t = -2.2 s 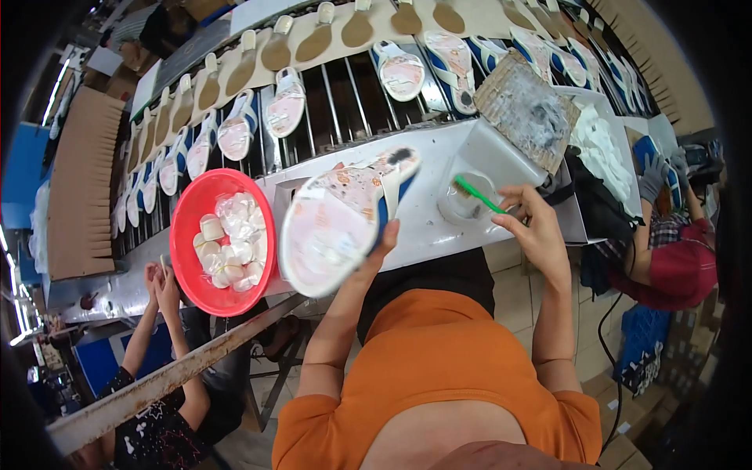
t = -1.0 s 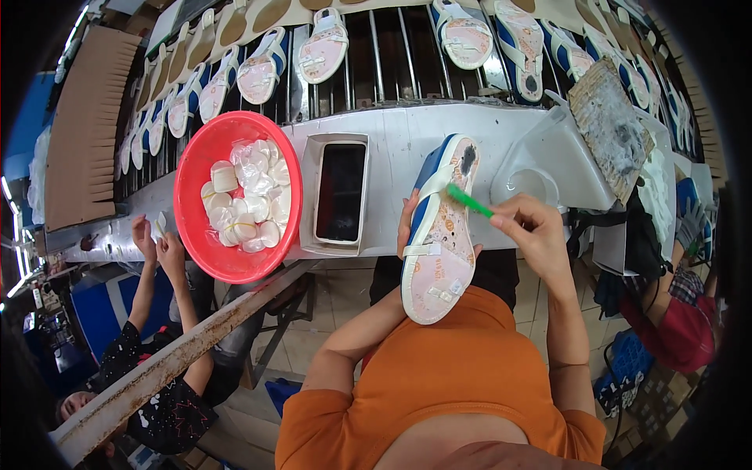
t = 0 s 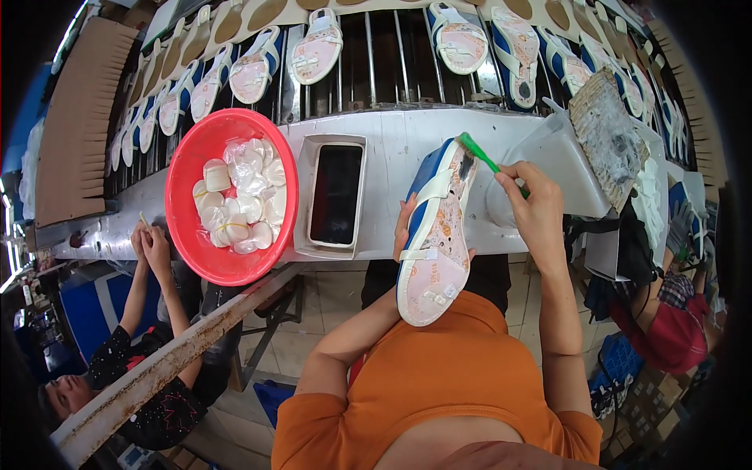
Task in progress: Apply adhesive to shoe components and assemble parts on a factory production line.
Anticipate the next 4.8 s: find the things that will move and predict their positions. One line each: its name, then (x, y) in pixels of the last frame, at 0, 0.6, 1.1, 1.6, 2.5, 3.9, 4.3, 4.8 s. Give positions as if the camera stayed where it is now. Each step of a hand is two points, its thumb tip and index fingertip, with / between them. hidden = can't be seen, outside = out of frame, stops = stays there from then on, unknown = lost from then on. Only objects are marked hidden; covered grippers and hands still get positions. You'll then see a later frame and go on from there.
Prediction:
green-handled brush: (482, 155) (467, 235) (467, 234) (414, 321) (449, 229) (520, 149) (498, 165) (514, 144)
blue and white wedge sandal: (437, 231) (442, 231) (442, 229) (438, 221) (409, 181) (431, 183) (452, 204) (468, 202)
left hand: (443, 252)/(411, 206) (443, 245)/(415, 202) (446, 220)/(415, 183) (481, 250)/(425, 160) (451, 226)/(435, 188) (377, 164)/(432, 142) (422, 202)/(439, 164) (444, 209)/(451, 168)
right hand: (502, 178)/(508, 178) (489, 252)/(490, 243) (493, 258)/(496, 248) (474, 301)/(470, 292) (480, 259)/(483, 245) (556, 180)/(558, 171) (528, 184)/(535, 175) (544, 161)/(550, 151)

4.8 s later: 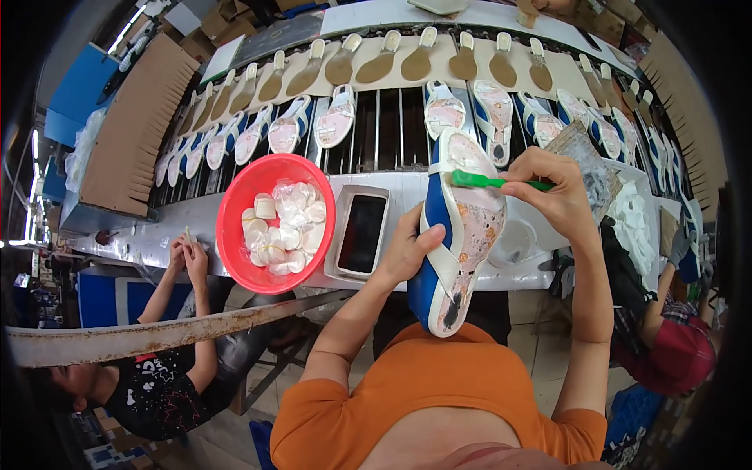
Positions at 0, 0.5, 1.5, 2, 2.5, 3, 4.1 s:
green-handled brush: (484, 181) (492, 212) (483, 231) (490, 237) (489, 283) (487, 248) (502, 201)
blue and white wedge sandal: (459, 229) (460, 225) (452, 191) (457, 189) (476, 225) (465, 221) (465, 209)
left hand: (440, 229)/(449, 209) (435, 206)/(456, 199) (421, 170)/(443, 164) (432, 165)/(450, 163) (465, 177)/(492, 192) (438, 178)/(479, 184) (444, 209)/(461, 180)
right hand: (506, 190)/(510, 183) (521, 214)/(528, 204) (511, 247)/(520, 240) (515, 241)/(522, 232) (515, 268)/(519, 248) (523, 247)/(529, 233) (533, 196)/(542, 190)

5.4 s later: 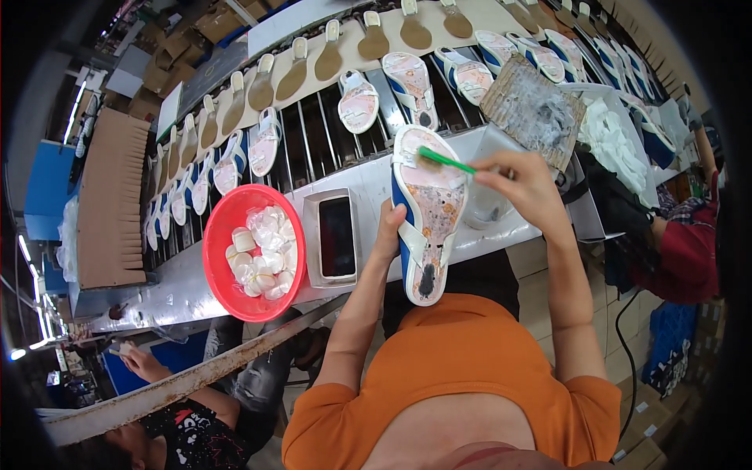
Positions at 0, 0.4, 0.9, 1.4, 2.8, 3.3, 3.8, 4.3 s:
green-handled brush: (447, 161) (438, 219) (574, 149) (575, 101) (656, 103) (451, 141) (489, 130) (429, 187)
blue and white wedge sandal: (428, 211) (408, 182) (395, 204) (402, 205) (402, 204) (402, 204) (399, 202) (417, 202)
small thin white pad: hidden hidden hidden hidden (611, 134) (451, 188) (462, 197) (438, 242)
left hand: (399, 205)/(423, 191) (376, 174)/(405, 163) (394, 187)/(387, 180) (377, 173)/(361, 151) (607, 165)/(605, 144) (458, 203)/(454, 208) (409, 188)/(394, 176) (390, 187)/(399, 172)
right hand: (483, 173)/(481, 167) (475, 217)/(472, 207) (566, 168)/(567, 153) (588, 125)/(588, 119) (630, 128)/(624, 114) (459, 180)/(457, 166) (478, 181)/(483, 173) (445, 223)/(453, 212)

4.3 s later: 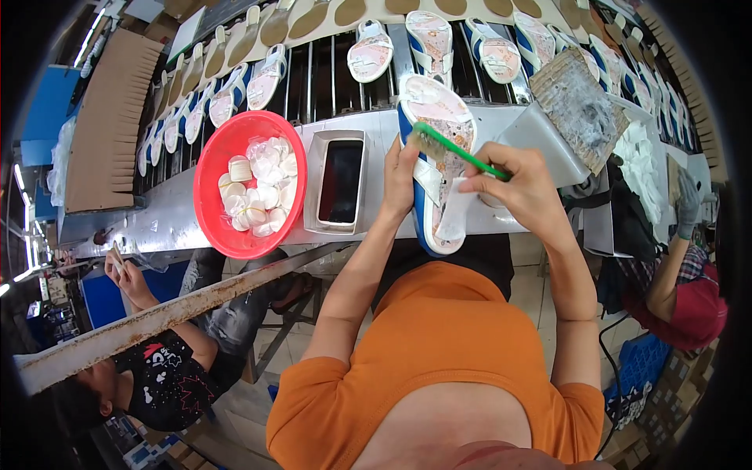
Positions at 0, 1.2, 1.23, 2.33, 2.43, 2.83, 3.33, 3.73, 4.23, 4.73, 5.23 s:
green-handled brush: (458, 152) (533, 99) (528, 117) (538, 181) (524, 178) (518, 197) (482, 147) (264, 85) (255, 105) (340, 57) (367, 60)
blue and white wedge sandal: (436, 164) (371, 104) (360, 89) (291, 69) stops
left hand: (411, 142)/(423, 130) (342, 88)/(355, 86) (315, 78)/(325, 77) (300, 27)/(301, 21) (293, 47)/(273, 36) (306, 137)/(287, 126) (357, 163)/(322, 131) (331, 207)/(326, 164) (356, 207)/(330, 169) (364, 189)/(329, 146) (392, 187)/(379, 151)
right hand: (467, 194)/(478, 185) (495, 81)/(456, 77) (498, 103)/(431, 102) (531, 208)/(533, 180) (545, 210)/(548, 193) (537, 212)/(539, 207) (484, 159)/(476, 157) (286, 87)/(283, 81) (274, 98)/(273, 96) (358, 68)/(356, 68) (387, 71)/(387, 68)

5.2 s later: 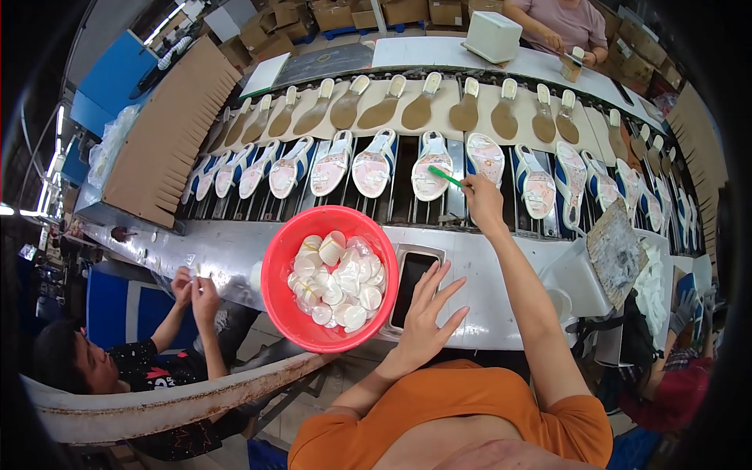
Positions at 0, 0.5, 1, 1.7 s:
green-handled brush: (447, 177) (436, 192) (565, 282) (606, 333)
blue and white wedge sandal: (485, 162) (485, 162) (473, 171) (520, 235)
left hand: (464, 310)/(462, 280) (482, 284)/(481, 256) (489, 184)/(459, 158) (511, 255)/(496, 206)
right hand: (462, 192)/(462, 189) (462, 208)/(460, 203) (568, 306)/(557, 305) (583, 322)/(556, 335)

